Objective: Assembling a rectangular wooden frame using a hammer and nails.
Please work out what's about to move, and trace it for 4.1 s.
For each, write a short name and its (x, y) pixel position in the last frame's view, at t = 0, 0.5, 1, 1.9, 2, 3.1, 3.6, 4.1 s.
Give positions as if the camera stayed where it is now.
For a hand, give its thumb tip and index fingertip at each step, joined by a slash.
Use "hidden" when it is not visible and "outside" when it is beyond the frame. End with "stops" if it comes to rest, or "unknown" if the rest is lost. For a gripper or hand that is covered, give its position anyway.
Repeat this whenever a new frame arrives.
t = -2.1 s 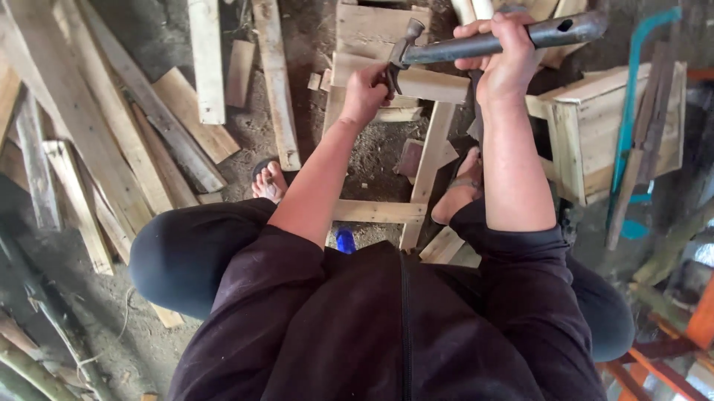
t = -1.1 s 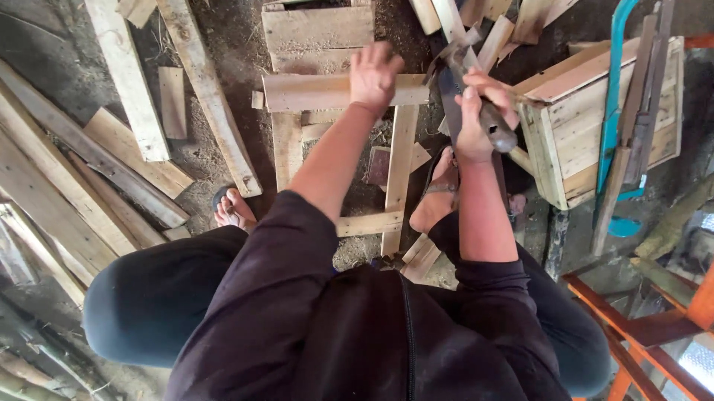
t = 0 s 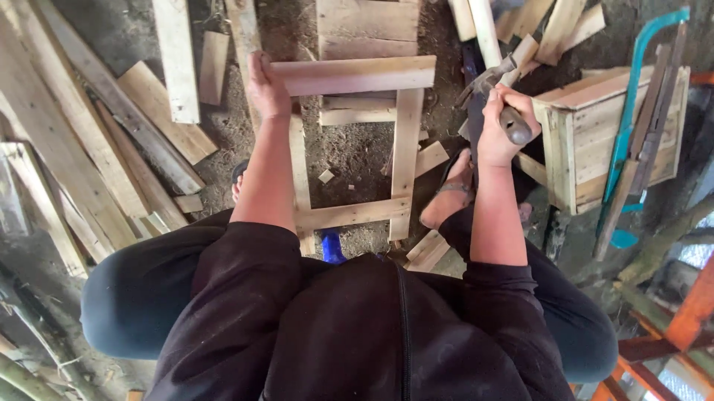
metal claw hammer: (499, 102) (434, 64) (413, 60) (402, 57) (396, 58) (426, 30) outside (431, 15)
short wooden slat with rounded face: (350, 76) (333, 76) (336, 77) (337, 78) (337, 73) (341, 79) stops
left hand: (264, 59)/(270, 57) (355, 76)/(370, 59) (393, 94)/(396, 79) (387, 87)/(390, 75) (387, 85)/(388, 76) (389, 96)/(390, 76) (387, 96)/(391, 73) (378, 63)/(384, 55)
right hand: (493, 93)/(499, 98) (422, 77)/(434, 78) (398, 72)/(407, 71) (405, 70)/(413, 69) (388, 79)/(396, 76) (412, 8)/(420, 26) outside outside/(425, 7)

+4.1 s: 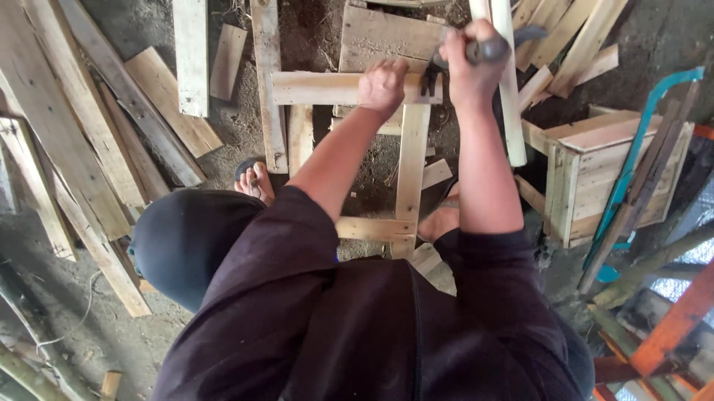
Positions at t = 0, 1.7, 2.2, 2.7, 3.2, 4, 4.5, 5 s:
metal claw hammer: (463, 53) (527, 80) (527, 130) (527, 180) (465, 181) (480, 154) (495, 148) (495, 148)
left hand: (398, 82)/(404, 73) (431, 95)/(438, 101) (422, 137)/(426, 143) (350, 148)/(355, 134) (382, 161)/(392, 150) (375, 154)/(384, 144) (369, 149)/(375, 142) (367, 152)/(374, 146)
right hand: (453, 27)/(458, 44) (603, 49)/(569, 77) unknown

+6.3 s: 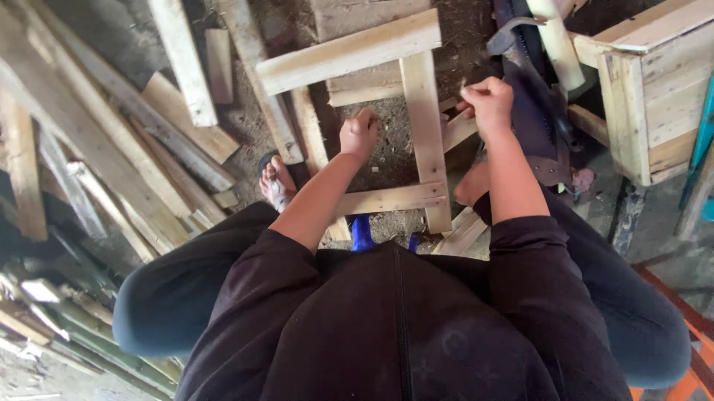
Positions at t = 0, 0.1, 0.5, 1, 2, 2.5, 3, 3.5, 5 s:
short wooden slat with rounded face: (349, 51) (349, 51) (349, 51) (349, 51) (348, 53) (347, 59) hidden hidden (492, 214)
H-shaped wooden frame: (385, 199) (385, 199) (385, 199) (385, 199) (383, 199) (383, 205) (391, 181) (393, 257) (375, 181)
left hand: (377, 123)/(377, 117) (370, 123)/(366, 118) (360, 123)/(359, 116) (349, 149)/(348, 148) (326, 155)/(306, 134) (316, 154)/(292, 122) (295, 122)/(243, 98) (281, 67)/(216, 47) (392, 100)/(397, 86)
right hand: (464, 91)/(470, 92) (464, 91)/(474, 96) (365, 122)/(351, 118) (365, 136)/(353, 135) (425, 40)/(439, 54) (425, 43)/(430, 55) unknown

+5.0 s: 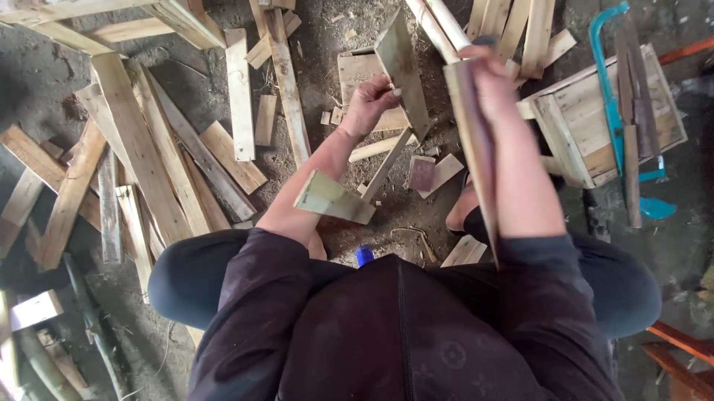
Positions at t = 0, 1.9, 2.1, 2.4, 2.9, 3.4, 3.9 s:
short wooden slat with rounded face: (473, 156) hidden (463, 168) (447, 169) (436, 183) (436, 202) (436, 207)
H-shaped wooden frame: (385, 167) hidden (369, 172) (369, 175) (367, 192) (365, 209) (363, 214)

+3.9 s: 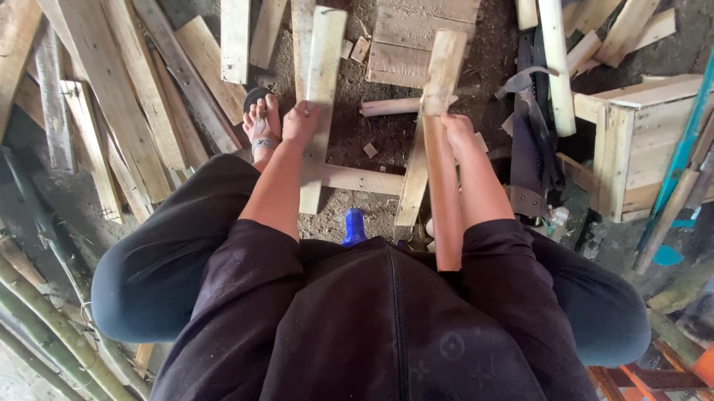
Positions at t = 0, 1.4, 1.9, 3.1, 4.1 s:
short wooden slat with rounded face: (444, 192) (442, 194) (457, 178) (395, 48) (388, 62)
left hand: (318, 108)/(311, 107) (313, 108)/(304, 103) (370, 74)/(366, 63) (310, 37)/(309, 27) (309, 49)/(307, 35)
right hand: (444, 114)/(440, 119) (443, 117)/(438, 123) (496, 95)/(485, 109) (481, 57)/(476, 63) (468, 71)/(468, 76)

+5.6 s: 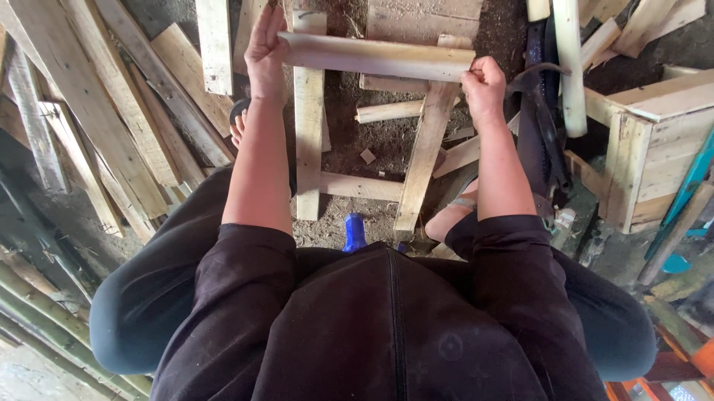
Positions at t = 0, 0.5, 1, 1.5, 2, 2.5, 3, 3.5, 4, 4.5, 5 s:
left hand: (283, 46)/(266, 8) (281, 41)/(261, 10) (284, 29)/outside (302, 15)/outside (303, 9)/(307, 2) (292, 20)/(294, 14) (283, 18)/(283, 5) (285, 22)/(287, 12) (302, 26)/(287, 2) (435, 86)/(450, 67) (438, 80)/(443, 74)
right hand: (463, 73)/(468, 72) (463, 61)/(466, 64) (468, 52)/(469, 57) (466, 58)/(467, 65) (467, 57)/(468, 65) (471, 52)/(472, 62) (473, 55)/(472, 63) (468, 53)/(466, 59) (470, 52)/(467, 57) (471, 54)/(468, 55) (489, 77)/(489, 62)

